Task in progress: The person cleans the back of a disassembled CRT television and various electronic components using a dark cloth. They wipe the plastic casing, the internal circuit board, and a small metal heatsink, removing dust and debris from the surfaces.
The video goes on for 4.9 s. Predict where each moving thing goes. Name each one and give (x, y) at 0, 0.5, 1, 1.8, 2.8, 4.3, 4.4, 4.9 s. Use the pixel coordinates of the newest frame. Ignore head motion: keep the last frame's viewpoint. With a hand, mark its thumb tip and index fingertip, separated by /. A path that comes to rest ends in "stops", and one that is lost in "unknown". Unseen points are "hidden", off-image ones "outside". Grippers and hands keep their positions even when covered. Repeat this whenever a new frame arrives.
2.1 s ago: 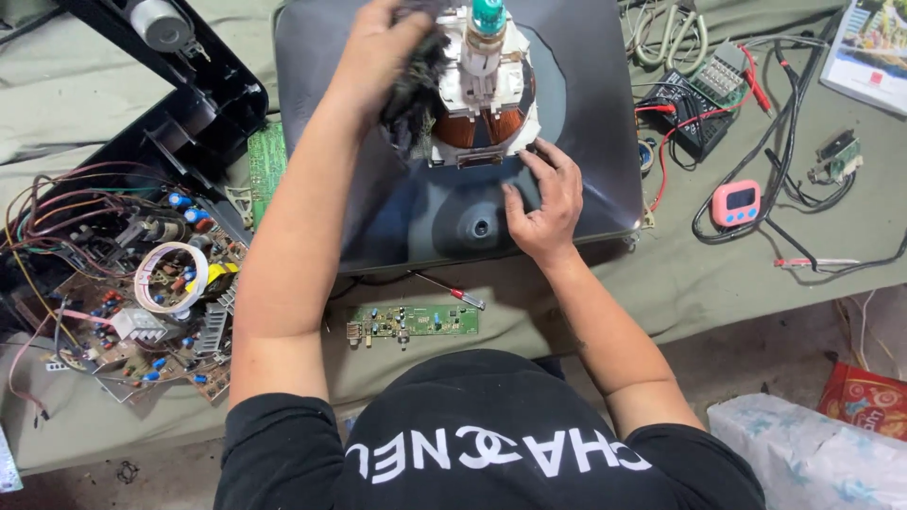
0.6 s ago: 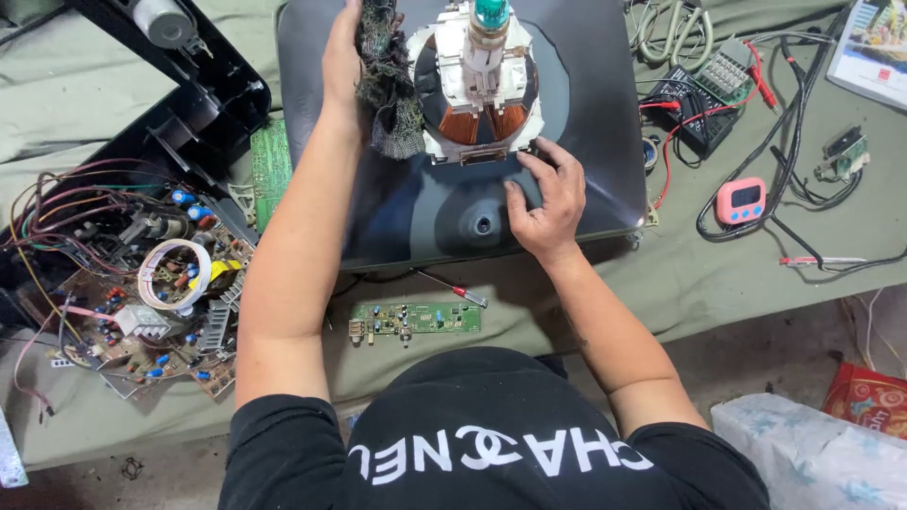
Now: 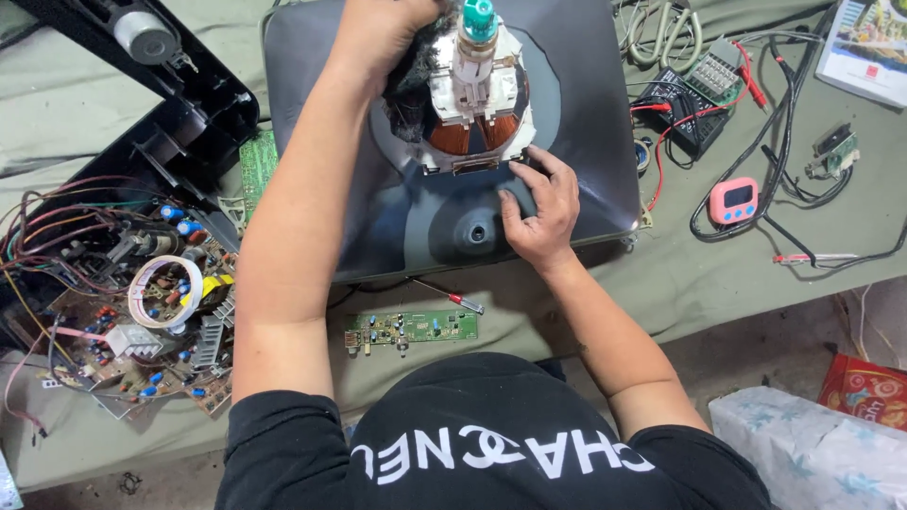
dark frayed cloth: (410, 82) (408, 54) (423, 85) (394, 123) (423, 82) (376, 130) (387, 173) (359, 172)
left hand: (438, 18)/(412, 4) outside (436, 51)/(426, 30) (386, 102)/(366, 59) (437, 70)/(410, 9) (396, 137)/(382, 99) (408, 190)/(397, 149) (371, 171)/(345, 131)
right hand: (505, 190)/(515, 167) (508, 192)/(515, 169) (508, 192)/(516, 170) (508, 194)/(515, 172) (508, 194)/(514, 173) (507, 194)/(512, 176) (506, 195)/(512, 176) (499, 219)/(505, 198)

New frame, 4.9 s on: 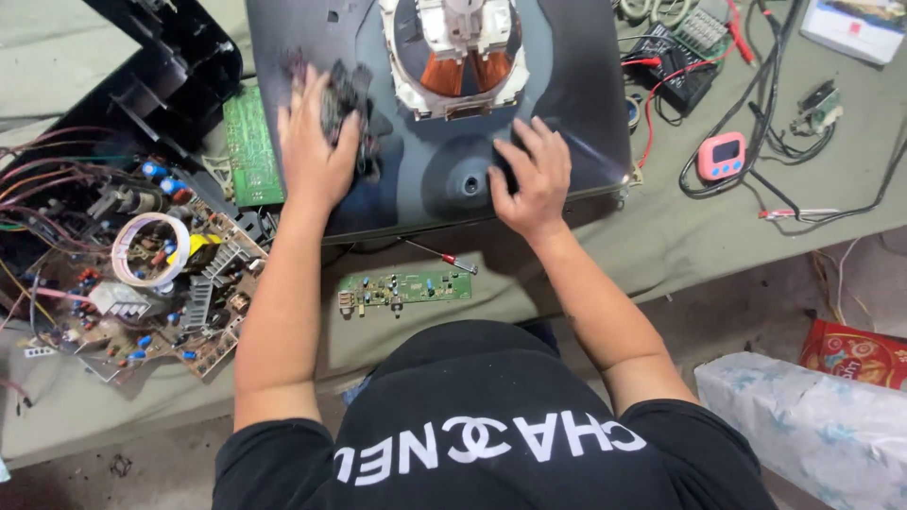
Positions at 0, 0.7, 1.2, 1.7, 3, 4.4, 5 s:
dark frayed cloth: (344, 116) (356, 82) (338, 118) (360, 190) (398, 190) (363, 217) (326, 100)
left hand: (358, 115)/(329, 73) (364, 91)/(339, 40) (354, 125)/(322, 74) (312, 200)/(326, 145) (395, 218)/(360, 187) (317, 210)/(314, 194) (337, 92)/(301, 52)
right hand: (489, 162)/(495, 140) (555, 128)/(592, 88) (545, 140)/(583, 92) (536, 165)/(539, 141) (425, 178)/(414, 184) (421, 228)/(408, 197) (479, 185)/(488, 155)

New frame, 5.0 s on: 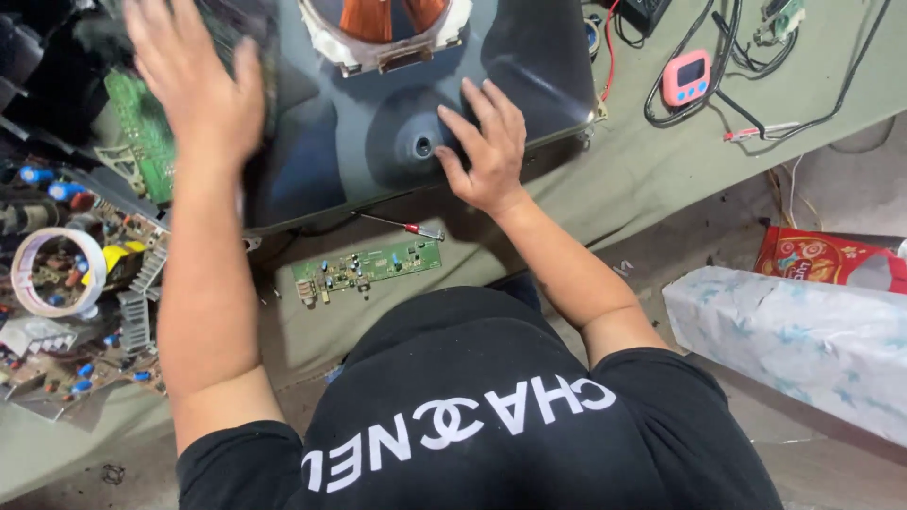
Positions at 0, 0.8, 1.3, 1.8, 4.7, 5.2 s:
dark frayed cloth: (234, 57) (304, 141) (347, 194) (418, 257) outside outside
right hand: (438, 144)/(442, 107) (429, 152)/(435, 112) (417, 214)/(420, 160) (429, 240)/(423, 212) outside unknown

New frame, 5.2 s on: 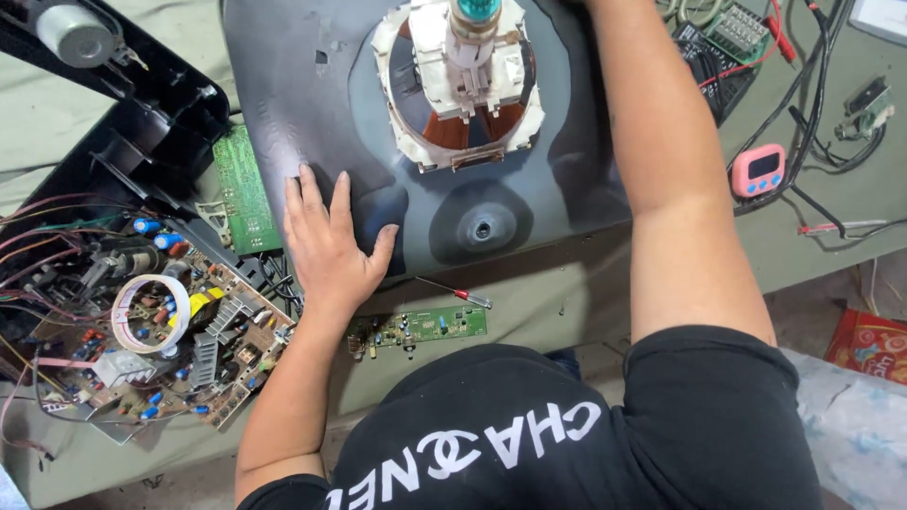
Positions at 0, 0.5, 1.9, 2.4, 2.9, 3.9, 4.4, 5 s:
dark frayed cloth: (611, 29) (627, 17) hidden (594, 118) (487, 216) (485, 279) stops
left hand: (394, 224)/(342, 174) (396, 228)/(347, 179) (393, 224)/(350, 179) (392, 228)/(351, 185) (371, 322)/(342, 290) (136, 351)/(65, 367) (140, 335)/(93, 339) (143, 360)/(111, 365)

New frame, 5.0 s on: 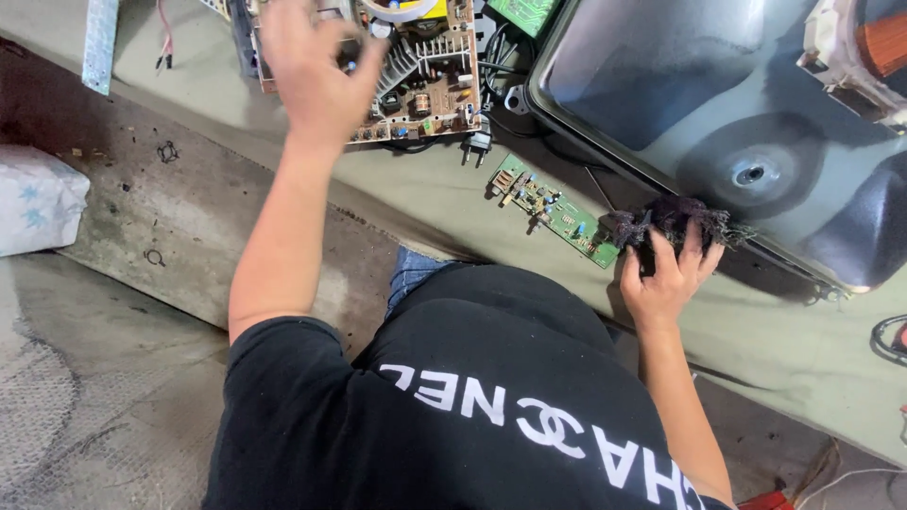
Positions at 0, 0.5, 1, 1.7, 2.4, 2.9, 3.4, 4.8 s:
small finned aluminum heatsink: (383, 81) (394, 66) (335, 48) hidden hidden (228, 45) (312, 128) (524, 210)
left hand: (379, 28)/(348, 6) (404, 72)/(385, 67) (344, 52)/(326, 58) outside unknown
right hand: (635, 248)/(649, 231) (635, 248)/(650, 233) (634, 247)/(648, 232) (632, 248)/(648, 232) (631, 251)/(648, 234) (629, 249)/(647, 233) (598, 265)/(624, 247) (650, 249)/(664, 240)

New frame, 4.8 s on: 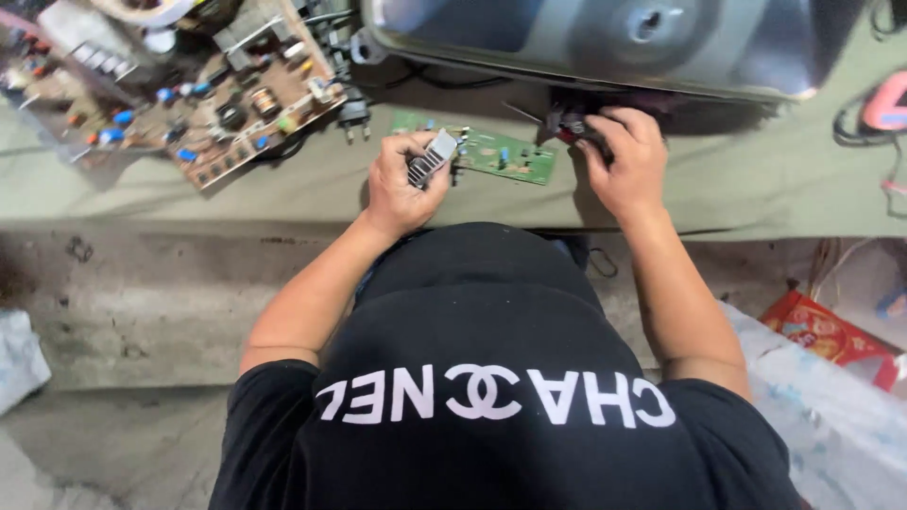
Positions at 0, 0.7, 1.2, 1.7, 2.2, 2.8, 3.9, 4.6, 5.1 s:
dark frayed cloth: (581, 123) (490, 129) (495, 121) (490, 133) (489, 142) (496, 155) (526, 124) (506, 115) (505, 119)
small finned aluminum heatsink: (432, 157) (471, 146) (489, 136) (482, 140) (472, 146) (462, 156) (401, 70) (460, 145) (467, 150)
left hand: (447, 166)/(420, 155) (469, 142)/(478, 118) (486, 139)/(484, 116) (499, 144)/(477, 120) (494, 150)/(478, 117) (489, 146)/(478, 136) (338, 25)/(434, 8) (442, 90)/(459, 94) (474, 112)/(473, 108)
right hand: (579, 138)/(589, 122) (491, 126)/(504, 125) (503, 111)/(517, 94) (491, 122)/(504, 116) (499, 131)/(501, 120) (488, 152)/(497, 143) (533, 113)/(530, 92) (499, 111)/(507, 87) (501, 114)/(501, 106)

